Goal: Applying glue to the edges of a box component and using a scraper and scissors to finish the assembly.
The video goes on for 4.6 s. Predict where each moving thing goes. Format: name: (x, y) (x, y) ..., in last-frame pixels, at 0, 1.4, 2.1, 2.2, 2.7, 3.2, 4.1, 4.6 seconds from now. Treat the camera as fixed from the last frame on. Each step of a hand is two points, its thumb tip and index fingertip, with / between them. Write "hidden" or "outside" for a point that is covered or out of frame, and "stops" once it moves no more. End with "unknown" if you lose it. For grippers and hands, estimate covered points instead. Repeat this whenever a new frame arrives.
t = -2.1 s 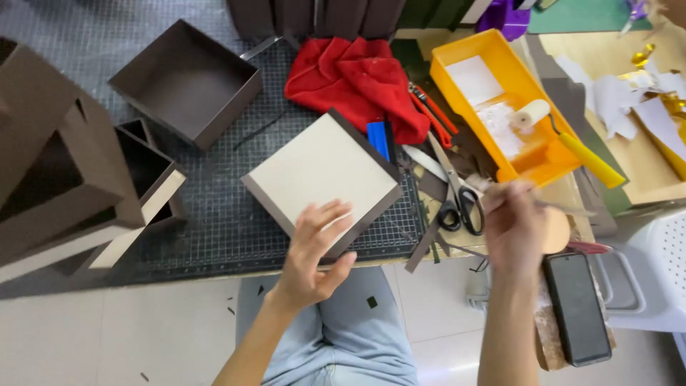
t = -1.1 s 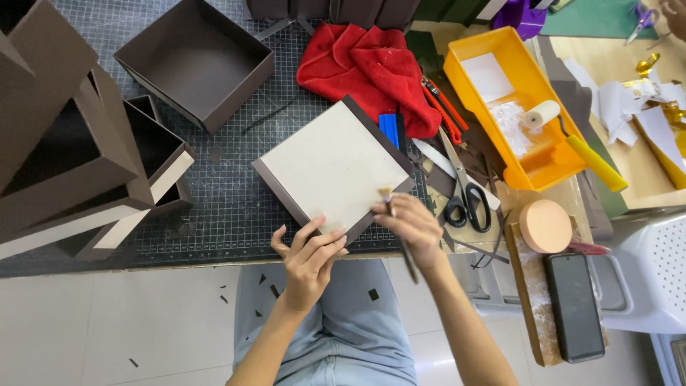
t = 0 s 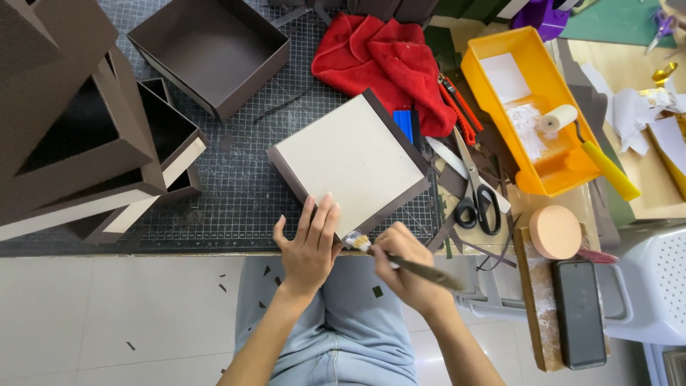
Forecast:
wooden-handled glue brush: (405, 264) (479, 201) (421, 238) (436, 242) (396, 278) (452, 233) (408, 266) (402, 276)
right hand: (374, 248)/(373, 254) (452, 189)/(444, 194) (390, 229)/(382, 240) (404, 224)/(393, 234) (361, 250)/(358, 254) (418, 213)/(410, 219) (364, 255)/(359, 261) (369, 254)/(367, 258)

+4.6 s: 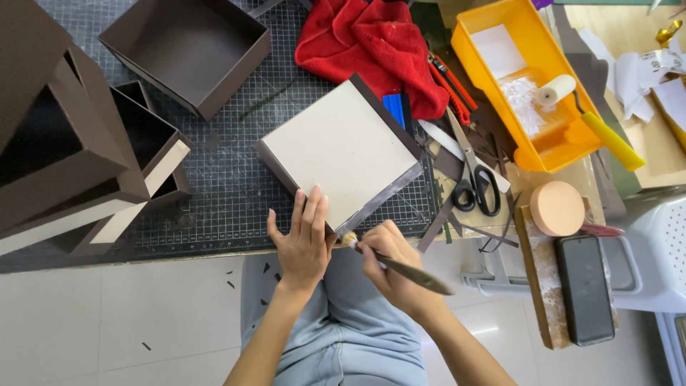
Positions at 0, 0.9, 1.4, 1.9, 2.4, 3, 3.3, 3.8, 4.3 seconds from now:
brown box with cream base: (341, 153) (341, 153) (340, 152) (341, 152) (338, 154) (330, 155) (325, 155) stops
wooden-handled glue brush: (397, 266) (393, 265) (393, 269) (409, 249) (436, 238) (494, 193) (488, 185) (475, 191) (483, 194)
left hand: (339, 235)/(327, 200) (339, 235)/(327, 198) (337, 235)/(326, 198) (340, 230)/(327, 198) (338, 221)/(323, 200) (346, 227)/(323, 204) (346, 227)/(322, 202) (340, 224)/(323, 204) (335, 220)/(326, 207)
right hand: (362, 246)/(361, 250) (358, 242)/(355, 246) (361, 246)/(357, 252) (371, 235)/(367, 243) (398, 218)/(385, 226) (470, 173)/(460, 183) (464, 168)/(453, 173) (450, 173)/(437, 175) (460, 173)/(452, 174)

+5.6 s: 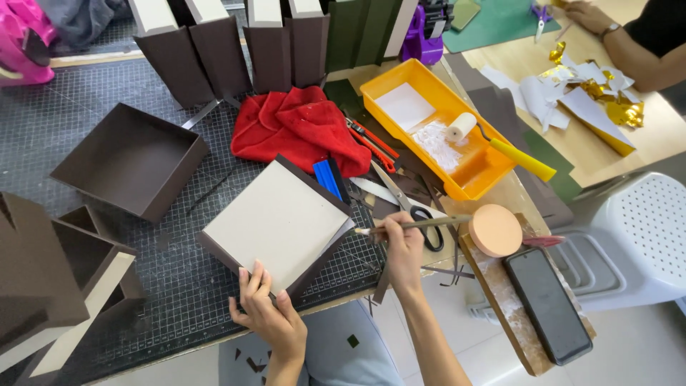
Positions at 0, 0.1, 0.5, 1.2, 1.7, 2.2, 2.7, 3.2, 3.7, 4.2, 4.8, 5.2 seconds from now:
brown box with cream base: (278, 226) (278, 227) (277, 226) (287, 232) (287, 232) (287, 232) (287, 232) (287, 232) (287, 232) (287, 232) (287, 232) (281, 247)
wooden-handled glue brush: (414, 224) (405, 227) (397, 227) (509, 295) (514, 284) (488, 277) (494, 281) (497, 283) (500, 289) (515, 266) (460, 176) (464, 179)
left hand: (279, 291)/(273, 279) (280, 293)/(272, 278) (277, 298)/(273, 278) (320, 139)/(321, 130) (308, 135)/(309, 128) (322, 140)/(316, 137) (307, 130)/(316, 138) (313, 134)/(308, 140) (268, 123)/(271, 108) (266, 128)/(268, 130) (301, 148)/(317, 144) (295, 183)/(286, 186)
right hand: (387, 220)/(378, 228) (376, 218)/(367, 224) (383, 221)/(378, 237) (488, 274)/(473, 291) (487, 269)/(475, 276) (463, 264)/(453, 275) (469, 267)/(459, 278) (473, 268)/(458, 273) (473, 273)/(459, 280) (487, 240)/(486, 233) (469, 178)/(452, 160) (340, 185)/(340, 170)

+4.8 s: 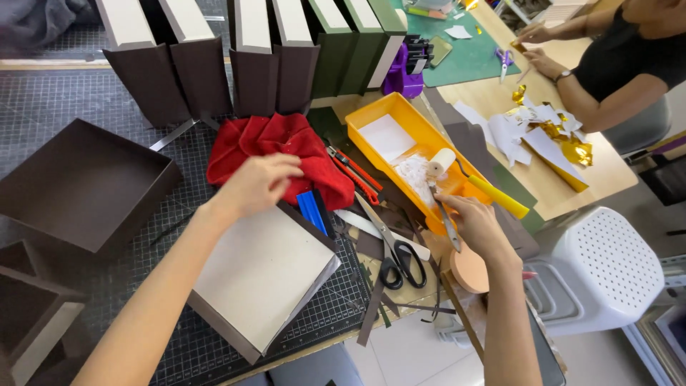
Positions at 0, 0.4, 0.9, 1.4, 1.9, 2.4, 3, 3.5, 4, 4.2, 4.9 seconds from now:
brown box with cream base: (264, 277) (257, 287) (237, 286) (237, 289) (236, 286) (235, 287) (242, 293) (245, 296) (240, 300) (238, 299) (245, 292)
blue plastic scraper: (312, 210) (312, 210) (299, 197) (305, 262) (289, 294) (291, 319) (308, 219) (276, 219) (285, 247) (279, 251) (310, 287)
left hand: (284, 181)/(301, 178) (275, 217)/(265, 220) (274, 217)/(267, 213) (269, 218)/(266, 216) (269, 216)/(269, 211) (267, 216)/(268, 214) (288, 227)/(255, 209) (278, 252)/(251, 195) (253, 227)/(236, 192) (259, 223)/(243, 191) (281, 226)/(266, 199)
right hand: (452, 216)/(435, 198) (324, 221)/(324, 204) (284, 202)/(319, 175) (290, 252)/(300, 231) (296, 302)/(283, 269) (298, 328)/(290, 298) (304, 228)/(309, 195) (282, 227)/(273, 204) (294, 257)/(284, 232) (288, 258)/(278, 235) (314, 294)/(305, 267)

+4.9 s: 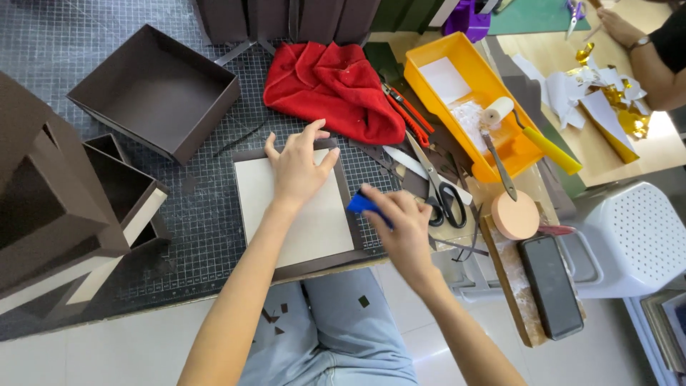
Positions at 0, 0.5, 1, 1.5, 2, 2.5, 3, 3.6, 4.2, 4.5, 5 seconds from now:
blue plastic scraper: (366, 206) (358, 234) (342, 157) (323, 146) (359, 242) (375, 251) (388, 252) (367, 228) (354, 249) (341, 174) (338, 159)
left hand: (335, 151)/(324, 124) (331, 156)/(328, 133) (313, 153)/(332, 124) (315, 154)/(326, 119) (320, 154)/(327, 118) (320, 155)/(328, 118) (323, 156)/(328, 118) (322, 157)/(327, 118) (324, 154)/(328, 116) (327, 154)/(332, 118) (334, 128)/(330, 116)
right hand: (367, 213)/(364, 186) (366, 242)/(359, 219) (351, 162)/(343, 152) (328, 148)/(319, 138) (374, 245)/(362, 234) (384, 257)/(373, 257) (384, 264)/(374, 273) (365, 237)/(365, 209) (358, 257)/(353, 235) (354, 181)/(341, 168) (343, 165)/(336, 147)

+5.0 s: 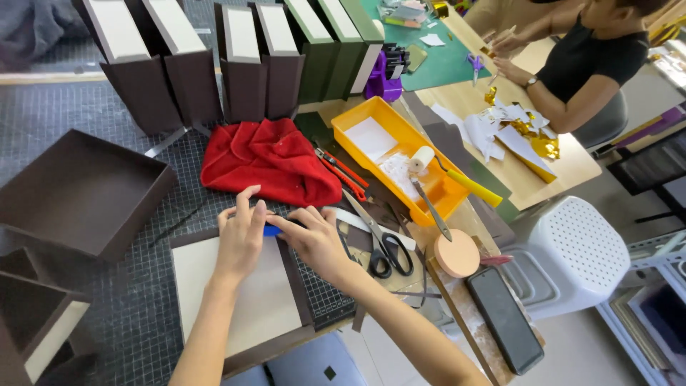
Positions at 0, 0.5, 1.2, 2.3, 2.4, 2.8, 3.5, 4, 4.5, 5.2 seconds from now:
blue plastic scraper: (273, 229) (294, 332) (350, 283) (325, 285) (323, 283) (321, 284) (297, 187) (317, 263) (274, 228) (299, 310)
left hand: (262, 203)/(262, 189) (267, 203)/(266, 190) (245, 196)/(249, 224) (278, 221)/(280, 214) (278, 220)/(279, 213) (278, 220)/(279, 211) (275, 220)/(269, 194) (279, 222)/(270, 195) (263, 203)/(273, 198) (267, 202)/(271, 197)
right hand: (280, 234)/(269, 219) (300, 329)/(287, 320) (344, 285)/(344, 280) (310, 297)/(323, 272) (309, 295)/(324, 271) (309, 296)/(324, 269) (281, 196)/(301, 180) (345, 263)/(316, 249) (292, 220)/(271, 216) (302, 313)/(291, 288)

